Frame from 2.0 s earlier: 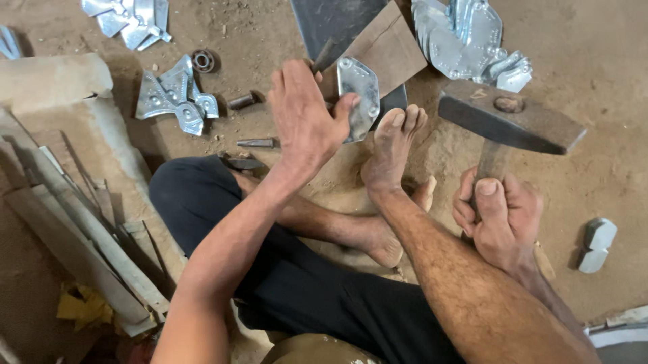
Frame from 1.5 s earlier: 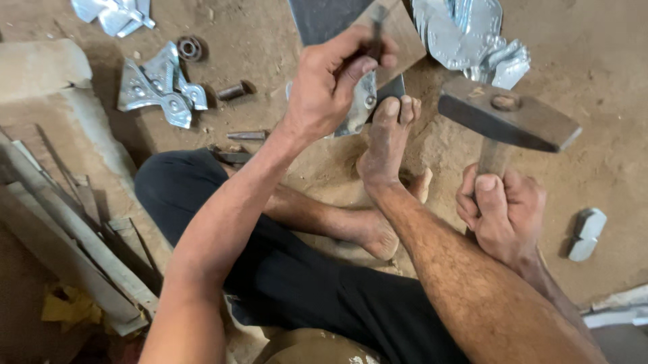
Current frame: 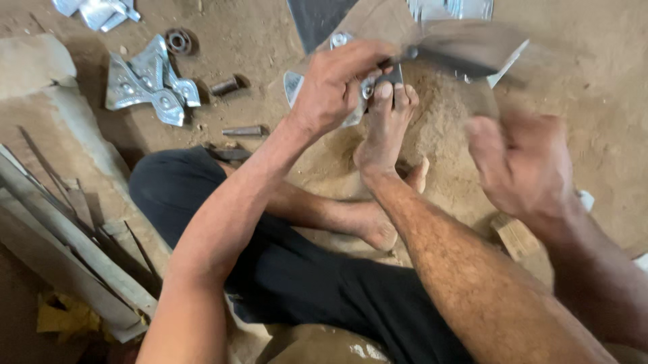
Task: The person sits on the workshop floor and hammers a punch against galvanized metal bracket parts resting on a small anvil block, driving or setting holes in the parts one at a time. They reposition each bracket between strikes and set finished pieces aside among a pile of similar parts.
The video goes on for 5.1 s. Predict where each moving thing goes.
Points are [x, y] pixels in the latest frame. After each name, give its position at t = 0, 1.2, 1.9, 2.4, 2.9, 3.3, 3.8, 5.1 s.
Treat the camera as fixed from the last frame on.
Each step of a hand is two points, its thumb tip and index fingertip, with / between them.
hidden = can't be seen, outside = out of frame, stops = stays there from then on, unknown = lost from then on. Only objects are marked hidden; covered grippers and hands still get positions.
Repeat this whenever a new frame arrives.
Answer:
steel hammer with wooden handle: [474, 69] [546, 100] [474, 60] [524, 78] [442, 110] [430, 126] [430, 126] [428, 108]
steel punch rod: [393, 61] [395, 69] [386, 58] [384, 57] outside [345, 9] outside outside
notched galvanized metal plate: [349, 86] [349, 86] [349, 86] [349, 86] [349, 86] [346, 80] [323, 42] [340, 57]
brown cardboard piece: [373, 28] [373, 28] [373, 28] [373, 28] [373, 28] [373, 28] [375, 51] [394, 64]
left hand: [356, 67]/[389, 48] [355, 76]/[386, 59] [360, 63]/[386, 45] [363, 69]/[384, 51] [347, 11]/outside [339, 72]/[324, 30] [298, 7]/outside [320, 12]/outside
right hand: [490, 132]/[493, 148] [471, 142]/[476, 159] [378, 116]/[383, 97] [377, 108]/[383, 90] [436, 138]/[452, 139] [407, 15]/outside [362, 21]/outside [416, 107]/[438, 84]

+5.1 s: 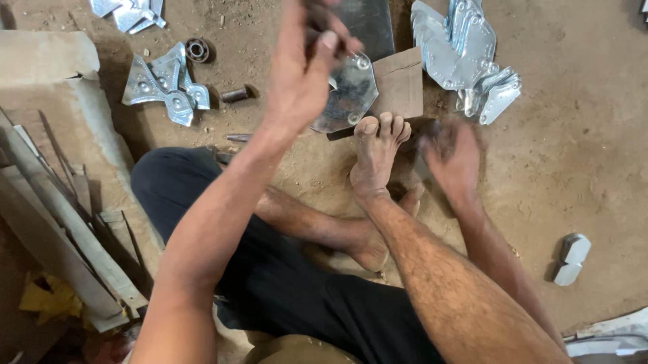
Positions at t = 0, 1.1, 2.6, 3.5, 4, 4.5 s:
steel hammer with wooden handle: [430, 136] [584, 69] [547, 78] [583, 95] [513, 228] [482, 69]
steel punch rod: [318, 20] [395, 57] [396, 68] [391, 61] [395, 66] [394, 71]
left hand: [332, 37]/[332, 15] [367, 71]/[389, 50] [364, 83]/[390, 59] [367, 74]/[387, 57] [369, 77]/[395, 60] [363, 79]/[391, 59]
right hand: [419, 134]/[442, 114] [371, 147]/[382, 112] [377, 147]/[384, 123] [376, 121]/[380, 99] [378, 141]/[382, 119] [469, 131]/[470, 152]

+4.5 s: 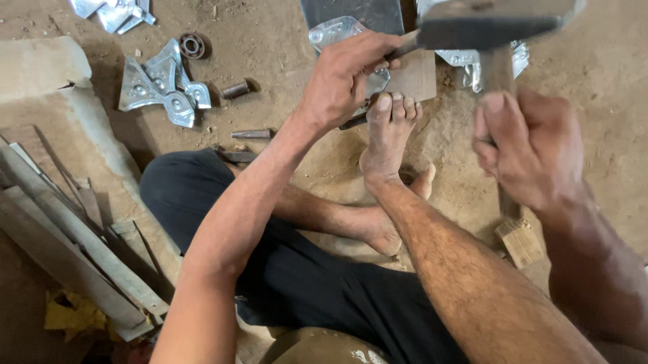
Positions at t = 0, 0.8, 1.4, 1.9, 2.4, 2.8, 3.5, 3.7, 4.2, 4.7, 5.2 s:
steel hammer with wooden handle: [494, 42] [427, 134] [430, 108] [481, 114] [604, 63] [547, 36] [495, 46] [543, 59] [559, 64] [519, 71] [572, 61]
steel punch rod: [399, 51] outside [322, 7] [381, 29] [400, 44] [403, 44] [405, 51] [409, 51] [411, 54] [385, 30] [403, 41]
notched galvanized metal plate: [349, 59] [346, 67] [353, 85] stops
brown cardboard piece: [408, 75] [391, 59] [407, 66] stops
left hand: [366, 62]/[395, 39] [345, 51]/[299, 22] [347, 15]/[332, 3] [372, 50]/[394, 27] [367, 55]/[395, 32] [370, 55]/[396, 35] [370, 63]/[400, 41] [377, 63]/[402, 42] [373, 67]/[401, 47] [379, 47]/[397, 38] [380, 59]/[398, 46]
right hand: [481, 108]/[482, 129] [390, 22]/[392, 10] [423, 121]/[435, 113] [475, 145]/[474, 145] [384, 126]/[393, 102] [523, 94]/[495, 125] [525, 107]/[507, 130] [517, 109]/[505, 137] [519, 113]/[507, 142] [521, 122]/[495, 149] [561, 129]/[518, 151]

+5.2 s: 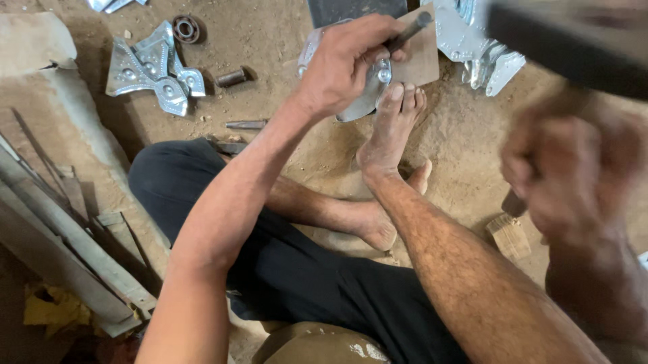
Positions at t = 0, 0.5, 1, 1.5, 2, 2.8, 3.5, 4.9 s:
steel hammer with wooden handle: [577, 59] [618, 67] [434, 110] [428, 135] [428, 135] [466, 99] [549, 28] [549, 43]
steel punch rod: [405, 33] [405, 38] [347, 13] outside outside [399, 18] [408, 24] [413, 36]
notched galvanized metal plate: [360, 79] [360, 79] [364, 74] [350, 42] [357, 47] [345, 49] stops
left hand: [382, 51]/[400, 38] [376, 51]/[400, 35] [359, 50]/outside [336, 39]/[294, 14] [352, 35]/[308, 1] [371, 35]/[395, 10] [373, 46]/[401, 16] [371, 59]/[407, 29]
right hand: [560, 127]/[516, 148] [546, 114]/[509, 138] [450, 117]/[463, 106] [393, 34]/[403, 9] [443, 76]/[446, 62] [369, 126]/[382, 89] [370, 127]/[388, 87] [441, 83]/[451, 81]

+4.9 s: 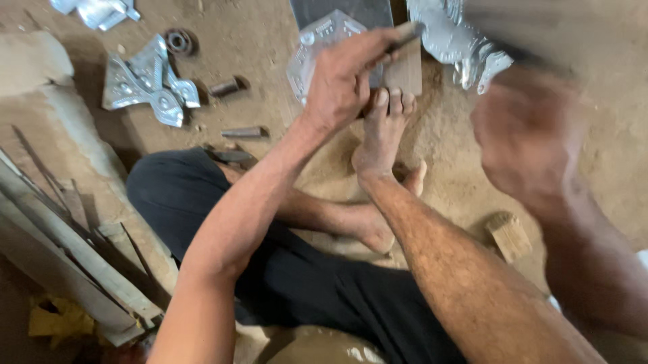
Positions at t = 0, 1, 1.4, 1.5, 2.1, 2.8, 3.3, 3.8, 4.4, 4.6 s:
steel hammer with wooden handle: [532, 42] [610, 30] [488, 39] [506, 37] [493, 122] [470, 111] [547, 54] [560, 54] [494, 56] [573, 87]
steel punch rod: [401, 39] [394, 33] [393, 34] [387, 26] [322, 7] [387, 32] [392, 37] [398, 38] [403, 44] [403, 45]
notched galvanized metal plate: [334, 53] [334, 53] [334, 53] [334, 53] [344, 54] [334, 66] stops
left hand: [361, 63]/[394, 33] [367, 52]/[389, 34] [366, 48]/[387, 30] [368, 38]/[385, 25] [355, 55]/[314, 24] [371, 45]/[385, 27] [365, 50]/[391, 28] [365, 56]/[392, 31] [369, 57]/[392, 36] [371, 61]/[396, 38]
right hand: [428, 86]/[438, 83] [504, 101]/[487, 123] [478, 89]/[475, 125] [487, 89]/[473, 128] [480, 157]/[457, 174] [469, 152]/[456, 169] [493, 85]/[482, 119] [491, 97]/[488, 127] [481, 98]/[481, 130] [520, 102]/[496, 136]

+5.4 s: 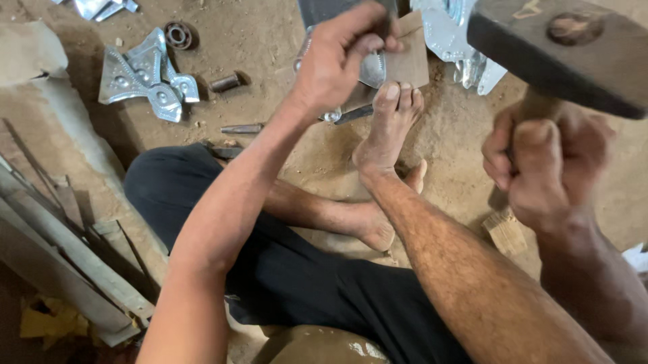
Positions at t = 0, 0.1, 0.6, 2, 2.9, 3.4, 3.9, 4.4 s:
steel hammer with wooden handle: [555, 73] [579, 66] [603, 55] [505, 122] [494, 113] [438, 130] stops
steel punch rod: [385, 22] [398, 32] [405, 44] hidden [322, 11] outside [308, 12] [337, 15]
notched galvanized metal plate: [354, 69] [354, 69] [354, 69] [354, 69] [354, 69] outside [382, 18] [385, 41]
left hand: [376, 41]/[392, 25] [375, 46]/[392, 27] [378, 59]/[397, 40] outside/[340, 1] [348, 31]/[331, 5] [342, 22]/[320, 11] [350, 51]/[313, 31] [351, 72]/[323, 47]
right hand: [547, 128]/[511, 150] [560, 123]/[518, 156] [545, 123]/[503, 139] [485, 161]/[463, 185] [475, 148]/[465, 156] [427, 33]/outside [420, 35]/[426, 17] [427, 41]/[438, 13]

